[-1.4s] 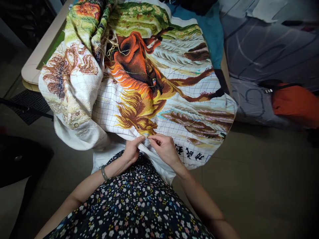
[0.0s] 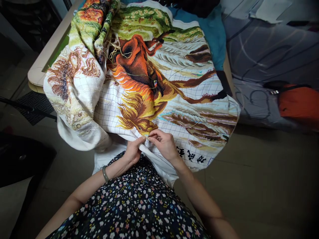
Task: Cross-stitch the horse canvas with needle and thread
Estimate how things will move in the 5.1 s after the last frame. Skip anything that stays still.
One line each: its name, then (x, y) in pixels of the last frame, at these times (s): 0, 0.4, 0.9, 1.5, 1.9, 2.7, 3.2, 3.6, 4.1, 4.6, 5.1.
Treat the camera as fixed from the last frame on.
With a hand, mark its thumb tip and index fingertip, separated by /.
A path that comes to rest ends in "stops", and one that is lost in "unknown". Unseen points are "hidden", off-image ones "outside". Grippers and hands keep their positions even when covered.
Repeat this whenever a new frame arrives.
needle with thread: (148, 137) (146, 135) (148, 131) (147, 132) (147, 131) (145, 136) (148, 131) (147, 135) (146, 150) (155, 139) (148, 141)
left hand: (147, 136)/(142, 127) (147, 138)/(142, 126) (147, 137)/(141, 126) (147, 137)/(142, 126) (148, 138)/(142, 126) (149, 138)/(142, 125) (150, 138)/(143, 125) (147, 139)/(142, 130) (145, 140)/(142, 135) (146, 140)/(144, 138) (145, 141)/(143, 137)
right hand: (149, 137)/(148, 137) (148, 136)/(144, 138) (150, 131)/(147, 130) (146, 130)/(146, 130) (148, 129)/(149, 129) (146, 132)/(145, 135) (148, 128)/(149, 131) (149, 134)/(149, 135) (148, 153)/(146, 155) (158, 139)/(158, 140) (151, 141)/(148, 143)

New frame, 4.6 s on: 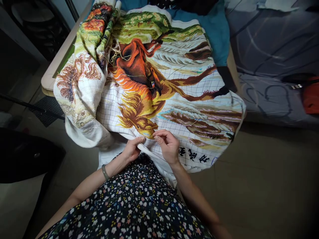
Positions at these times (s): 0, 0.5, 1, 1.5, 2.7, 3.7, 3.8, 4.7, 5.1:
needle with thread: (154, 136) (147, 138) (146, 138) (147, 138) (149, 139) (150, 137) (151, 137) (151, 135) (151, 134)
left hand: (145, 138)/(143, 135) (144, 139)/(143, 135) (144, 138)/(143, 133) (144, 138)/(142, 133) (144, 138)/(142, 137) (139, 136)/(139, 139) (138, 137)/(138, 139) (142, 133)/(144, 135) (135, 131)/(135, 133)
right hand: (156, 136)/(156, 137) (149, 138)/(147, 140) (149, 138)/(146, 139) (149, 138)/(146, 140) (151, 139)/(149, 140) (153, 137)/(151, 139) (153, 137)/(151, 139) (154, 134)/(153, 136) (153, 134)/(152, 133)

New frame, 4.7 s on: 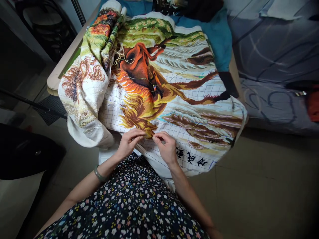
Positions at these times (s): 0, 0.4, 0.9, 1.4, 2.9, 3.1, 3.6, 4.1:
needle with thread: (152, 137) (152, 136) (152, 136) (145, 135) (143, 136) (143, 136) stops
left hand: (143, 135)/(145, 136) (136, 133)/(136, 134) (144, 134)/(144, 141) (137, 132)/(137, 135) (143, 132)/(141, 138) (143, 132)/(141, 138) (145, 132)/(143, 138) (146, 133)/(144, 136)
right hand: (155, 136)/(153, 138) (154, 136)/(153, 135) (153, 135)/(153, 132) (147, 132)/(149, 132) (145, 135)/(143, 138) (146, 135)/(143, 138) stops

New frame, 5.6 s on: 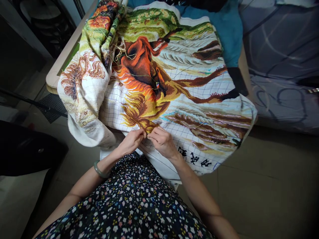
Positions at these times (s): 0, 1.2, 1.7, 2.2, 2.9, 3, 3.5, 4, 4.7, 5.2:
left hand: (142, 137)/(145, 139) (146, 138)/(143, 140) (144, 140)/(142, 142) (143, 140)/(140, 143) (145, 141)/(143, 146) (144, 142)/(144, 146) (144, 148)/(141, 153) (130, 139)/(127, 138) (145, 136)/(142, 126) (146, 136)/(141, 125)

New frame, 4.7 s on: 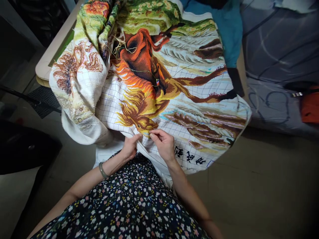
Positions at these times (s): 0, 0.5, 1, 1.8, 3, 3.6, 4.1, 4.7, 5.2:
right hand: (151, 134)/(149, 133) (152, 136)/(146, 137) (152, 136)/(146, 138) (151, 137)/(146, 137) (148, 139)/(146, 140) (148, 138)/(146, 139) (145, 134)/(142, 133) (147, 130)/(145, 128) (151, 127)/(152, 127)

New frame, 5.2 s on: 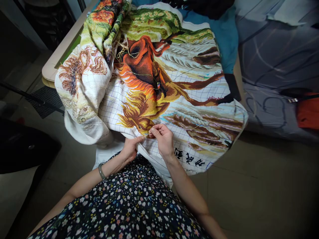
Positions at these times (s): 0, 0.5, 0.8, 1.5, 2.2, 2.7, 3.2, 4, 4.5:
needle with thread: (150, 131) (148, 135) (152, 132) (151, 133) (150, 134) (148, 137) (146, 140) (146, 144) (146, 144)
left hand: (146, 136)/(141, 125) (147, 136)/(141, 125) (146, 137)/(141, 125) (146, 136)/(141, 125) (144, 138)/(141, 128) (131, 141)/(129, 143) (148, 142)/(145, 145) (147, 144)/(144, 146) (147, 145)/(144, 147)
right hand: (151, 128)/(153, 129) (151, 131)/(152, 132) (155, 128)/(156, 130) (152, 131)/(153, 132) (151, 132)/(152, 133) (148, 135)/(149, 137) (146, 138)/(147, 139) (147, 143)/(147, 145) (147, 142)/(147, 144)

